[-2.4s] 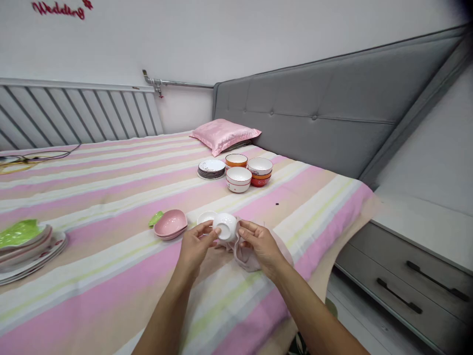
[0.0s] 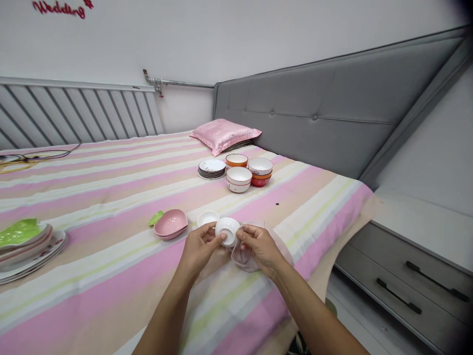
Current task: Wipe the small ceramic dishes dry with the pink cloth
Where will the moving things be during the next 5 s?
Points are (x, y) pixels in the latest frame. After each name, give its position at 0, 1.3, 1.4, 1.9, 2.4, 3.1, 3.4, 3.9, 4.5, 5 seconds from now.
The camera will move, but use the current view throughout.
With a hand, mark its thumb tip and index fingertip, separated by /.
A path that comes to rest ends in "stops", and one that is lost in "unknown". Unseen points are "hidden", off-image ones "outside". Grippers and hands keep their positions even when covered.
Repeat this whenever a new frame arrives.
left hand: (227, 234)/(225, 224) (227, 231)/(226, 223) (227, 232)/(226, 223) (229, 230)/(226, 221) (228, 231)/(228, 222) (227, 235)/(227, 219) (223, 238)/(225, 222) (223, 243)/(231, 229) (229, 239)/(223, 217) (226, 235)/(228, 220)
right hand: (238, 230)/(235, 234) (241, 230)/(242, 222) (240, 228)/(242, 223) (239, 230)/(240, 220) (239, 230)/(236, 222) (238, 234)/(242, 223) (235, 239)/(239, 232) (232, 245)/(235, 237) (243, 231)/(242, 222) (240, 236)/(242, 227)

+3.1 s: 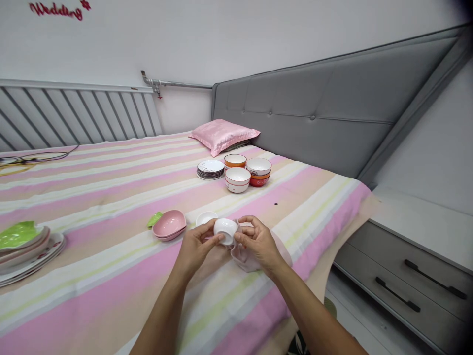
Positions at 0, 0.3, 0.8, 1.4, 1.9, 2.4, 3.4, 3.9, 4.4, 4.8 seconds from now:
left hand: (224, 235)/(225, 219) (221, 238)/(223, 222) (221, 243)/(229, 230) (227, 239)/(221, 218) (223, 235)/(226, 220) (220, 242)/(229, 226) (225, 236)/(227, 222) (222, 243)/(231, 229) (228, 238)/(224, 217) (227, 236)/(229, 221)
right hand: (236, 234)/(240, 223) (233, 240)/(237, 232) (230, 246)/(233, 237) (241, 232)/(240, 222) (238, 236)/(240, 228) (233, 244)/(235, 235) (238, 236)/(240, 227) (232, 245)/(235, 236) (236, 235)/(240, 228) (238, 233)/(241, 226)

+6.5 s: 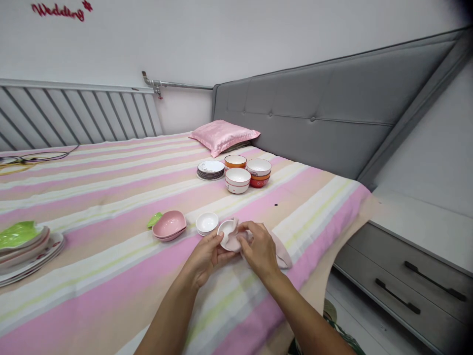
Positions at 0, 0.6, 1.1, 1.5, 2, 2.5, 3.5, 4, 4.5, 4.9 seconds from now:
small white ceramic dish: (230, 236) (238, 245) (235, 243) (232, 258) (241, 235) (236, 244) (240, 235) (236, 248) (237, 245) (238, 234)
left hand: (227, 231)/(234, 227) (234, 239)/(240, 236) (235, 239)/(237, 226) (228, 251)/(240, 249) (242, 244)/(239, 225) (234, 244)/(241, 246) (243, 245)/(235, 224) (233, 240)/(237, 253) (232, 233)/(233, 226) (240, 241)/(232, 225)
right hand: (243, 238)/(239, 231) (249, 225)/(248, 230) (241, 235)/(235, 230) (238, 242)/(230, 238) (244, 234)/(246, 230) (239, 237)/(237, 232) (242, 233)/(246, 233) (238, 237)/(235, 235) (239, 238)/(239, 238) (242, 232)/(246, 233)

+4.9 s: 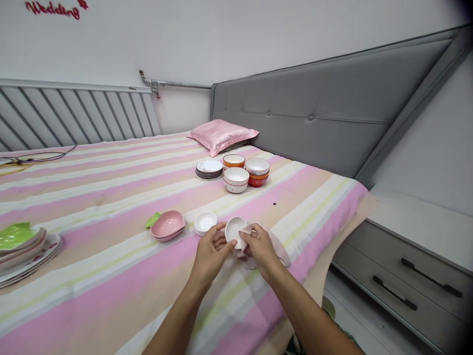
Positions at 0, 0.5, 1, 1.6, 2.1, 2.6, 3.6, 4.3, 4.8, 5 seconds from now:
small white ceramic dish: (236, 233) (236, 246) (237, 238) (237, 242) (230, 256) (236, 235) (236, 238) (232, 257) (235, 242) (237, 238)
left hand: (238, 240)/(230, 224) (234, 241)/(238, 229) (236, 242)/(235, 225) (238, 247)/(246, 239) (226, 240)/(232, 250) (238, 243)/(232, 227) (235, 241)/(230, 231) (231, 248)/(235, 255) (235, 243)/(233, 231) (238, 239)/(232, 232)
right hand: (240, 231)/(244, 233) (241, 234)/(239, 233) (239, 233)/(244, 237) (241, 233)/(241, 233) (233, 241)/(232, 241) (240, 232)/(244, 230) (244, 232)/(244, 229) (238, 241)/(234, 243) (245, 234)/(243, 233) (245, 232)/(245, 230)

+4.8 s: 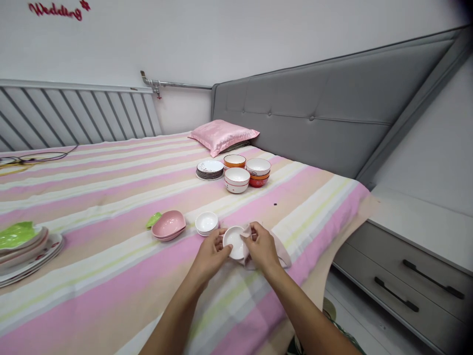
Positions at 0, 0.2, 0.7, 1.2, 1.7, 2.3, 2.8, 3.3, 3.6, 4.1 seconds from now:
small white ceramic dish: (236, 243) (238, 239) (240, 248) (237, 256) (238, 239) (239, 248) (235, 251) (239, 238) (239, 242) (237, 252)
left hand: (236, 244)/(234, 231) (239, 239)/(233, 232) (239, 243)/(240, 238) (238, 247)/(241, 243) (237, 239)/(233, 232) (237, 245)/(239, 238) (237, 245)/(240, 235) (237, 239)/(235, 229) (236, 240)/(238, 231) (234, 238)/(239, 251)
right hand: (245, 234)/(244, 233) (245, 232)/(246, 230) (245, 236)/(242, 235) (241, 241)/(238, 242) (245, 233)/(246, 230) (243, 234)/(242, 233) (242, 237)/(239, 235) (246, 231)/(247, 228) (244, 232)/(245, 229) (239, 237)/(237, 235)

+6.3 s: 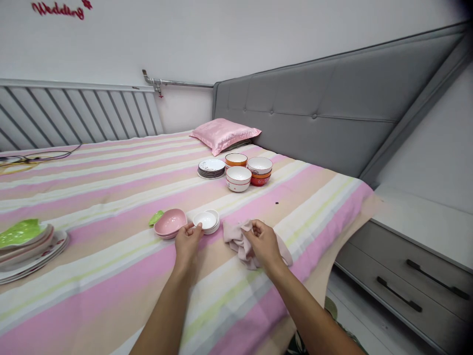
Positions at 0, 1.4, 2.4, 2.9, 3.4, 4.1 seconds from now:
small white ceramic dish: (205, 221) (218, 215) hidden hidden (263, 181) (261, 185)
stack of small white dishes: (211, 226) (223, 222) hidden hidden (265, 185) (261, 191)
left hand: (201, 223)/(195, 223) (212, 213)/(213, 215) unknown
right hand: (244, 227)/(243, 229) (254, 234)/(254, 237) (261, 237)/(257, 238) (263, 235)/(256, 234) (263, 235)/(256, 235) (257, 237)/(256, 241)

